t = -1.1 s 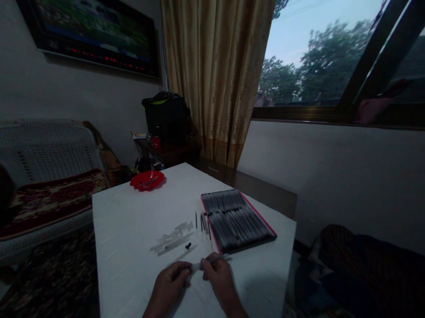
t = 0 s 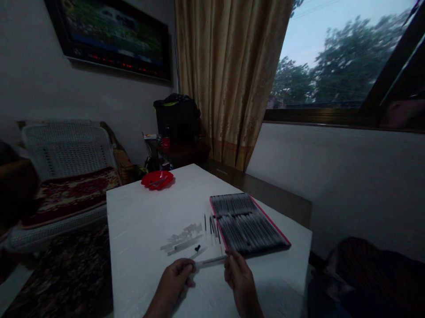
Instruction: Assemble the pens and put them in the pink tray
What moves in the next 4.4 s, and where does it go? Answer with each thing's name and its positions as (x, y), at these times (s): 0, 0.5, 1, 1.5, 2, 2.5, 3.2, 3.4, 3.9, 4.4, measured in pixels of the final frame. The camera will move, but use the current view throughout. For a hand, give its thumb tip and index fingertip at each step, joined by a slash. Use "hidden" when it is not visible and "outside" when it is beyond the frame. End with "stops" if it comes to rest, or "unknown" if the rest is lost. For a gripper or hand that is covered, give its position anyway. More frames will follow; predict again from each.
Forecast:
translucent pen barrel: (211, 261) (204, 264) (205, 264) (204, 267) (203, 266) (203, 265) (203, 266) (205, 267) (208, 265) (208, 263)
left hand: (194, 263)/(193, 265) (187, 264)/(186, 263) (188, 266)/(186, 264) (187, 267)/(186, 265) (186, 266)/(186, 264) (186, 266)/(185, 264) (186, 267)/(186, 264) (187, 268)/(187, 266) (190, 274)/(192, 273) (192, 279)/(195, 277)
right hand: (230, 256)/(226, 252) (220, 261)/(218, 264) (219, 261)/(218, 263) (218, 261)/(220, 276) (219, 262)/(219, 275) (218, 264)/(218, 270) (218, 265)/(219, 267) (220, 260)/(220, 274) (221, 254)/(222, 266) (213, 257)/(212, 265)

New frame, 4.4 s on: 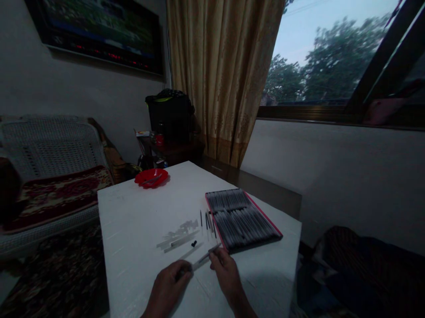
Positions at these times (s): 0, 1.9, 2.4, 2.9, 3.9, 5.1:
translucent pen barrel: (205, 258) (203, 255) (200, 263) (198, 270) (198, 271) hidden
left hand: (189, 274)/(192, 272) (195, 254)/(197, 251) unknown

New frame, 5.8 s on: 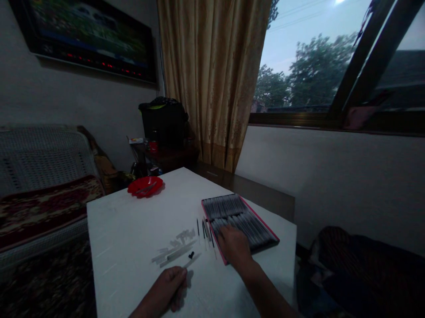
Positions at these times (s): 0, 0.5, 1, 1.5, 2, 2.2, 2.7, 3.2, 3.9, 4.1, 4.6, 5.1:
translucent pen barrel: (192, 261) (192, 261) (192, 261) (192, 261) (178, 250) (165, 255) (165, 260) (165, 273) (167, 269) (170, 265) (173, 266) (175, 268)
black ink refill: (198, 229) (198, 229) (195, 223) (212, 249) (204, 249) (195, 270) (194, 273) hidden hidden hidden hidden hidden
small black end plug: (191, 256) (191, 256) (191, 256) (191, 256) (191, 256) (191, 256) (191, 256) (191, 256) (196, 265) (197, 267) (193, 270) (192, 272)
left hand: (189, 266)/(185, 284) (180, 263)/(179, 281) (177, 261)/(177, 282) (182, 269)/(182, 261) (182, 254)/(181, 260) (169, 254)/(166, 255) (169, 257)/(168, 258) (169, 273)/(169, 271) (172, 269)/(171, 265) (175, 264)/(173, 262) (177, 268)/(178, 265) (177, 268)/(178, 266)
right hand: (223, 234)/(221, 235) (202, 236)/(202, 236) (198, 233)/(199, 231) (209, 269)/(205, 256) (215, 268)/(210, 257) (212, 275)/(202, 273) (208, 276)/(199, 272) (201, 267)/(194, 264) (199, 266)/(197, 260) (200, 265)/(199, 265) (192, 275)/(191, 274) (194, 279)/(190, 274)

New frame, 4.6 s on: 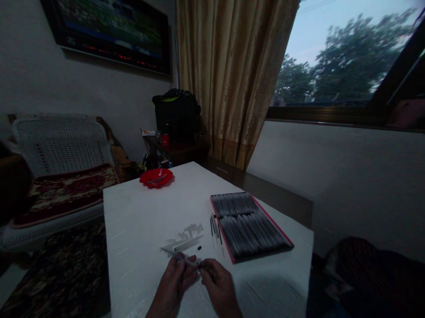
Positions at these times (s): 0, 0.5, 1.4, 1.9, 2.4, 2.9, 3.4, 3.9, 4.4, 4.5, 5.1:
translucent pen barrel: (181, 257) (182, 260) (183, 261) (183, 263) (184, 262) (185, 264) (189, 264) (202, 251) (202, 252) (202, 252) (197, 256)
clear pen cap: hidden hidden hidden hidden hidden hidden hidden hidden (176, 228) (181, 229) (186, 242)
left hand: (185, 260)/(185, 257) (185, 260)/(185, 258) (186, 261)/(189, 261) (186, 264)/(188, 263) (187, 265)/(188, 264) (187, 264)/(189, 264) (184, 259)/(188, 259) (175, 242)/(178, 239) (175, 235)/(176, 232) (183, 231)/(183, 226) (187, 241)/(186, 237)
right hand: (199, 269)/(197, 268) (201, 273)/(197, 267) (201, 270)/(198, 269) (199, 272)/(199, 271) (199, 276)/(198, 274) (200, 273)/(196, 279) (203, 270)/(200, 287) (207, 264)/(203, 268) (207, 265)/(203, 263) (208, 266)/(202, 266) (207, 269)/(200, 267)

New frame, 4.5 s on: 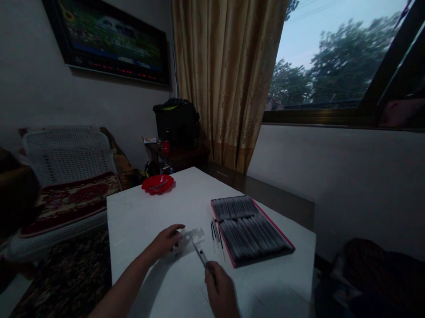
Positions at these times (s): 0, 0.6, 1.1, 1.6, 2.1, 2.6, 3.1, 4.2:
translucent pen barrel: (202, 256) (197, 260) (198, 263) (199, 267) (199, 265) (198, 262) (198, 260) hidden
clear pen cap: (182, 234) (186, 247) (191, 253) (192, 257) (191, 254) (190, 248) (191, 250) hidden
left hand: (183, 236)/(184, 231) (187, 246)/(187, 242) (190, 251)/(191, 253) (191, 253)/(192, 255) (192, 251)/(193, 255) (191, 241)/(190, 253) (191, 242)/(194, 249) (180, 240)/(187, 248)
right hand: (208, 271)/(203, 270) (207, 273)/(200, 272) (204, 274)/(198, 278) (203, 276)/(199, 275) (204, 275)/(198, 276) (204, 275)/(198, 276) (207, 272)/(200, 272) (255, 233)/(254, 235)

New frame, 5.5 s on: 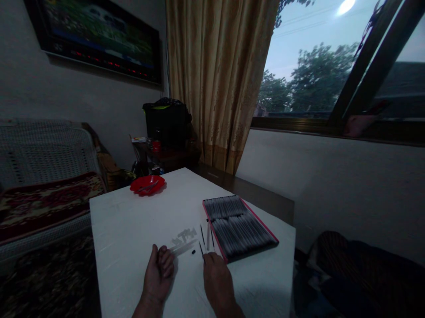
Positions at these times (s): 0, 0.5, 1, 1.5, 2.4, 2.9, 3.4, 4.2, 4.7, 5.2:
translucent pen barrel: (185, 249) (192, 252) (200, 255) (208, 259) (205, 274) (186, 255) (195, 261) (200, 265) (202, 269) (202, 269)
black ink refill: (201, 250) (210, 256) (216, 253) (219, 259) (214, 269) hidden hidden hidden hidden hidden
small black end plug: (193, 252) (193, 252) (193, 252) (193, 252) (193, 252) (193, 252) (201, 259) (203, 264) hidden hidden
left hand: (157, 245)/(162, 252) (194, 243)/(193, 244) (215, 242)/(214, 248) (202, 269)/(211, 258) (203, 279)/(209, 271) (184, 263)/(186, 255) (191, 265)/(194, 257) (199, 269)/(201, 262) (200, 272)/(203, 267) (201, 273)/(203, 269)
right hand: (211, 264)/(202, 260) (217, 268)/(210, 264) (219, 268)/(213, 260) (227, 266)/(223, 259) (227, 259)/(221, 268) (204, 262)/(195, 252) (203, 255)/(201, 258) (205, 266)/(201, 262) (206, 260)/(204, 279) (206, 264)/(206, 278)

